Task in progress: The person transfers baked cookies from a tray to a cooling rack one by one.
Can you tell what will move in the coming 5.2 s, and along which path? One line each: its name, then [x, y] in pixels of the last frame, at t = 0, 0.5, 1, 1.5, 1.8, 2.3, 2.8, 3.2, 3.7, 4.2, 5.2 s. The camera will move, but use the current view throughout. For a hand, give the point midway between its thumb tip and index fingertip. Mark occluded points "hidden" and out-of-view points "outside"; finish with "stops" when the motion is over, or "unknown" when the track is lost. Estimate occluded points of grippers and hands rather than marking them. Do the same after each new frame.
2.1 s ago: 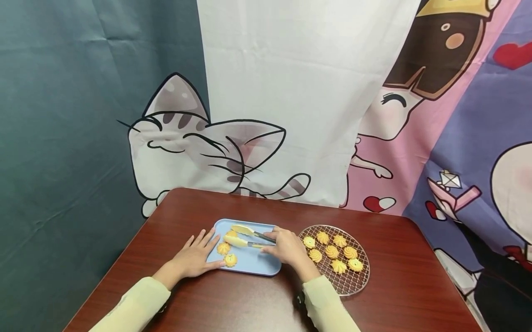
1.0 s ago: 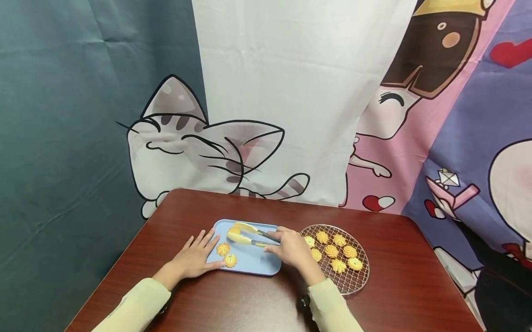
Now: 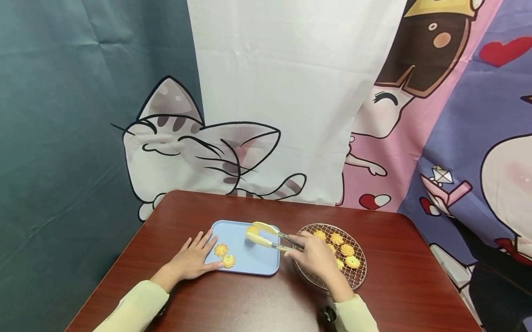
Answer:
metal tongs with yellow tips: [275, 241] [290, 243] [305, 249] [316, 255] [324, 261] [335, 269] [342, 278] [343, 279] [343, 281] [343, 281] [325, 270]
golden swirl cookie: [253, 231] [268, 233] [281, 237] [291, 241] [297, 245] [307, 253] [313, 262] stops
right hand: [286, 247] [302, 251] [318, 258] [329, 265] [337, 272] [348, 281] [353, 290] [353, 292] [355, 294] [355, 294] [335, 280]

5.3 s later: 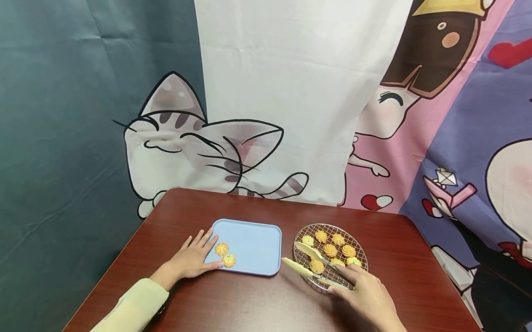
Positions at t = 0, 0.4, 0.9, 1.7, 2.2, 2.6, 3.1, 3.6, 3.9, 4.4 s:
metal tongs with yellow tips: [321, 270] [297, 261] [277, 258] [262, 258] [258, 258] [256, 258] [255, 258] [254, 258] [254, 257] [261, 256]
right hand: [332, 279] [308, 270] [286, 264] [271, 263] [267, 262] [266, 261] [264, 260] [262, 261] [263, 261] [271, 260]

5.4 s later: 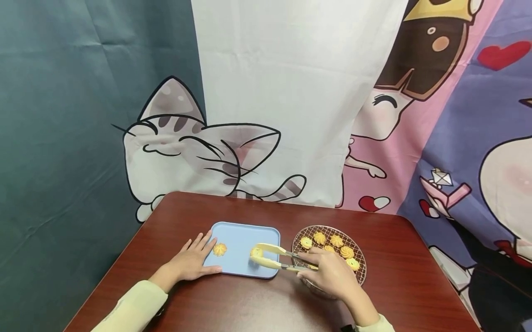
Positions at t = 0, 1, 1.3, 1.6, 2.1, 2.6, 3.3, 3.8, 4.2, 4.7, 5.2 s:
metal tongs with yellow tips: [285, 260] [319, 269] [327, 271] [333, 274] [344, 282] [357, 288] [365, 295] [365, 296] [365, 295] [367, 294] [355, 288]
yellow cookie with dark specks: [257, 254] [287, 256] [294, 257] [300, 260] [310, 265] [323, 271] [330, 278] stops
right hand: [296, 268] [329, 276] [337, 279] [344, 283] [355, 294] [367, 302] [376, 309] [377, 311] [378, 311] [378, 308] [368, 301]

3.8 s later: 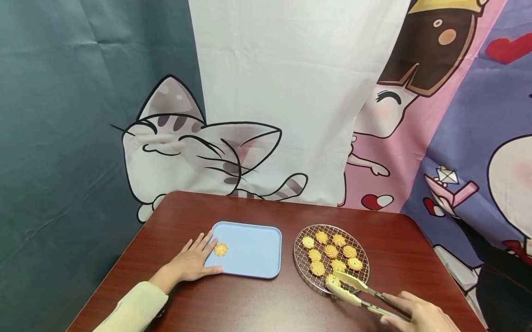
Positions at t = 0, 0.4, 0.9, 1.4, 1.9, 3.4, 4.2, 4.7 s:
metal tongs with yellow tips: [369, 298] [369, 297] [370, 296] [359, 289] [340, 282] [270, 257] [253, 253] [248, 254]
right hand: [381, 313] [382, 313] [382, 311] [371, 303] [353, 293] [279, 260] [261, 258] [255, 257]

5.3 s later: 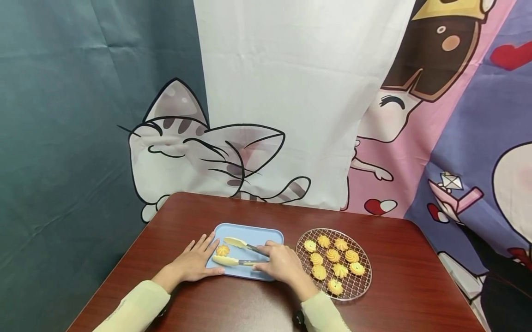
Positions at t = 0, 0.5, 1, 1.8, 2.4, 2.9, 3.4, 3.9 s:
metal tongs with yellow tips: [245, 255] [246, 254] [248, 255] [255, 253] [274, 256] [293, 260] [317, 266] [335, 273]
golden swirl cookie: [222, 251] [223, 250] [224, 249] [232, 246] [248, 247] [266, 248] [287, 251] [303, 256]
right hand: [253, 259] [253, 260] [255, 259] [265, 259] [284, 263] [304, 269] [328, 275] [347, 284]

